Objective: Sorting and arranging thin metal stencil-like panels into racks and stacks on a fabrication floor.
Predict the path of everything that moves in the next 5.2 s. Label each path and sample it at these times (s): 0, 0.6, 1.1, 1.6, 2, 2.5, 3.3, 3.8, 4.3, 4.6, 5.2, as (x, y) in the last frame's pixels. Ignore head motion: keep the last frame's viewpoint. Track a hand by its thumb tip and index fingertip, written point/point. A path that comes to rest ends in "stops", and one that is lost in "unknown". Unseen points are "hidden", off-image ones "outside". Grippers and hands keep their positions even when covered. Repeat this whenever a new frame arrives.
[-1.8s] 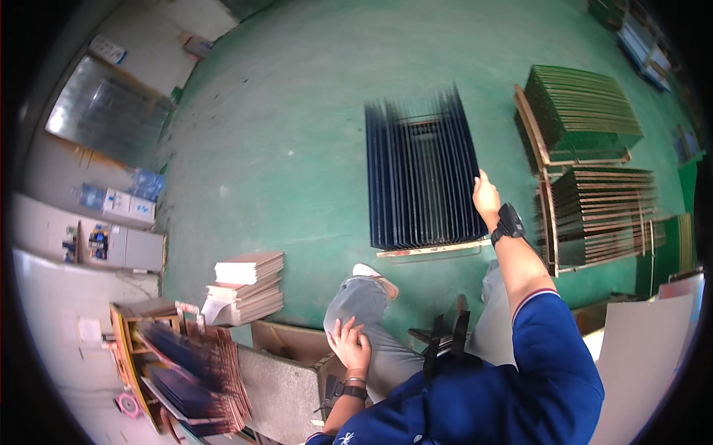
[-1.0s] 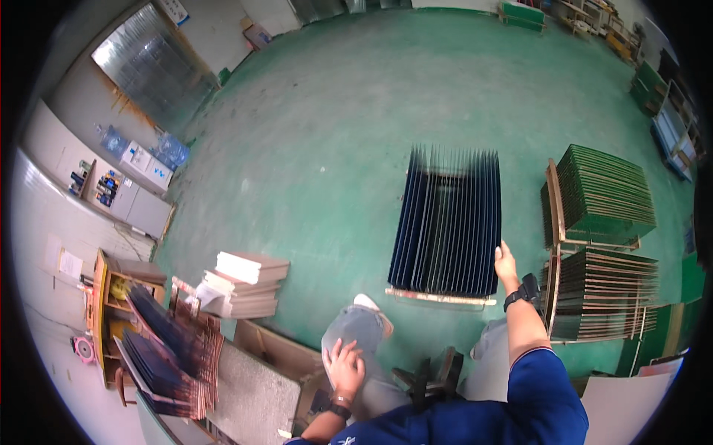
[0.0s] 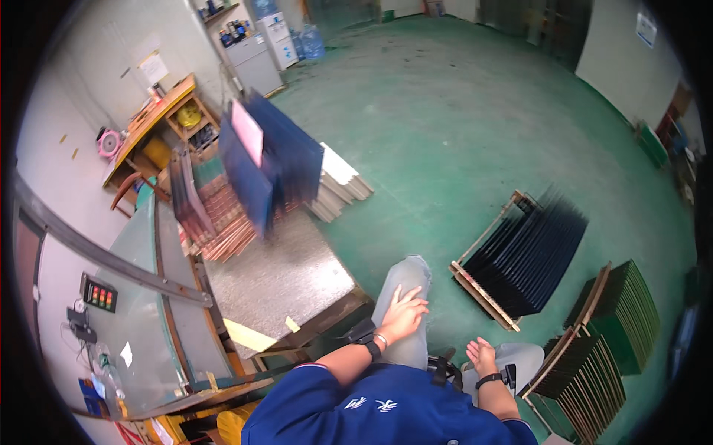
wheeled rack of dark blue panels: (524, 256) (524, 256) (524, 256) (524, 256) (524, 256) (524, 256) (515, 271) (492, 273) (480, 261) (473, 273) (462, 260)
left hand: (417, 317)/(425, 315) (417, 279)/(422, 277) (431, 270)/(435, 270) (411, 257)/(416, 261) (393, 240)/(391, 250) (460, 172)/(463, 178) (472, 91)/(473, 98) (505, 84)/(505, 90) (517, 80)/(518, 85) (522, 92)/(521, 96) (494, 88)/(492, 92)
right hand: (480, 341)/(478, 338) (485, 326)/(488, 326) (466, 337)/(462, 334) (501, 334)/(493, 332) (513, 337)/(506, 332) (543, 298)/(542, 296) (527, 192)/(527, 196) (517, 228)/(513, 238) (504, 212)/(497, 216) (495, 203)/(491, 210) (481, 178)/(478, 182)

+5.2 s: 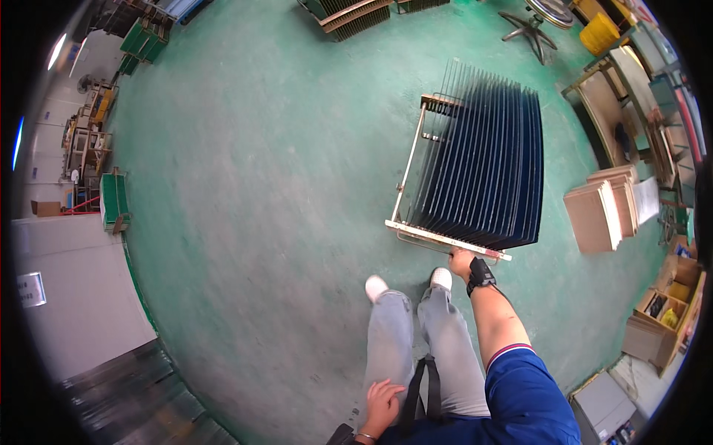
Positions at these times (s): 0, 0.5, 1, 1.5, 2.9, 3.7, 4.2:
wheeled rack of dark blue panels: (479, 165) (482, 181) (471, 207) (422, 259) (390, 375) outside outside
left hand: (393, 397)/(403, 389) (393, 415)/(399, 410) (420, 425)/(425, 418) (390, 429)/(395, 423) outside outside outside
right hand: (451, 257)/(452, 254) (459, 265)/(460, 260) (467, 292)/(467, 288) (435, 309)/(435, 303) (409, 386)/(409, 382) outside outside

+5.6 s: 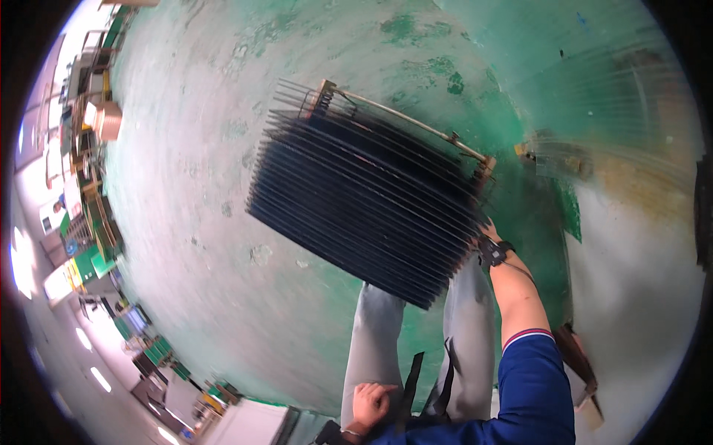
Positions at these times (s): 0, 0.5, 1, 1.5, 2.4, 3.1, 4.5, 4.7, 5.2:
wheeled rack of dark blue panels: (368, 198) (388, 210) (419, 228) (475, 285) (493, 298) stops
left hand: (385, 394)/(393, 388) (353, 397)/(361, 393) (405, 405)/(411, 399) (395, 409)/(400, 404) (371, 396)/(381, 387) (298, 399)/(301, 392) (233, 364)/(236, 360) (159, 326)/(165, 317) (92, 275)/(97, 267)
right hand: (467, 224)/(466, 210) (475, 237)/(476, 231) (451, 216)/(447, 224) (501, 265)/(495, 269) (485, 406)/(483, 406) (503, 356)/(495, 351) (250, 275)/(258, 274) (230, 226)/(238, 225) (147, 172)/(152, 174)

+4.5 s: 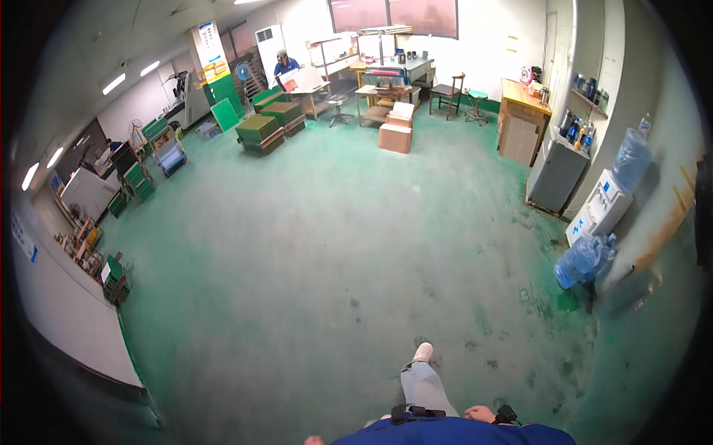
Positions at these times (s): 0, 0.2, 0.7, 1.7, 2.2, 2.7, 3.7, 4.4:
left hand: (326, 423)/(327, 421) (383, 365)/(386, 363) (412, 262)/(418, 268) (404, 157)/(406, 161) (393, 164)/(393, 167) (411, 115)/(413, 118) (386, 109)/(385, 113) (383, 105)/(381, 110)
right hand: (467, 411)/(463, 413) (477, 380)/(476, 382) (478, 293)/(473, 295) (488, 191)/(487, 193) (468, 153)/(467, 156) (467, 124)/(467, 127) (404, 88)/(402, 88) (396, 93)/(397, 94)

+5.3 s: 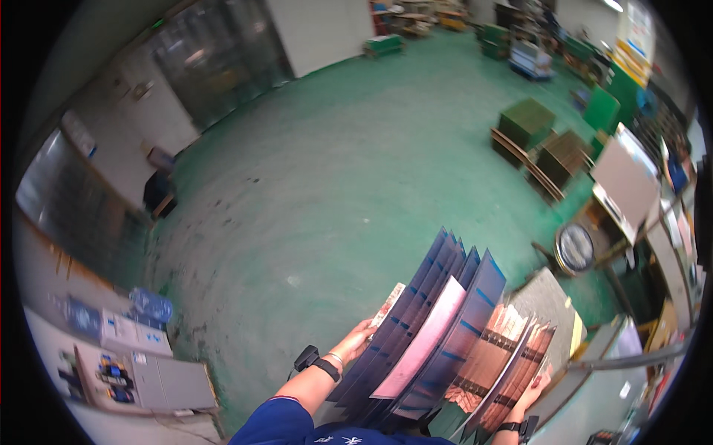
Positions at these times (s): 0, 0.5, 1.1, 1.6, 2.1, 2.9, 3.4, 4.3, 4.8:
rack of mixed panels with pink sheet: (446, 339) (330, 304) (230, 250) (201, 203) (183, 179) (170, 163) (169, 165) (163, 178) (166, 183)
left hand: (380, 325)/(383, 320) (269, 307)/(277, 303) (203, 279)/(207, 277) (180, 232)/(185, 232) (167, 203)/(172, 204) (160, 182)/(163, 183) (162, 187)/(164, 191) (161, 188)/(163, 191) (166, 191)/(169, 194)
right hand: (534, 378)/(539, 379) (448, 323)/(453, 325) (318, 229)/(325, 230) (264, 174)/(269, 174) (229, 153)/(234, 155) (200, 138)/(203, 138) (185, 144)/(187, 143) (171, 165)/(172, 165) (170, 172)/(171, 172)

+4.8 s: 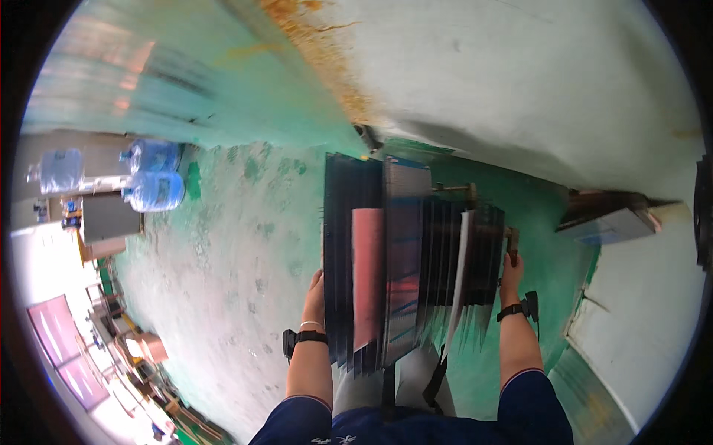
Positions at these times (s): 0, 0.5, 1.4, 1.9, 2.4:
left hand: (328, 273)/(333, 267) (327, 296)/(322, 289) (312, 419)/(311, 414) outside outside
right hand: (509, 254)/(511, 253) (515, 267)/(520, 258) (339, 324)/(340, 325) (221, 277)/(225, 277) (90, 373)/(85, 368)

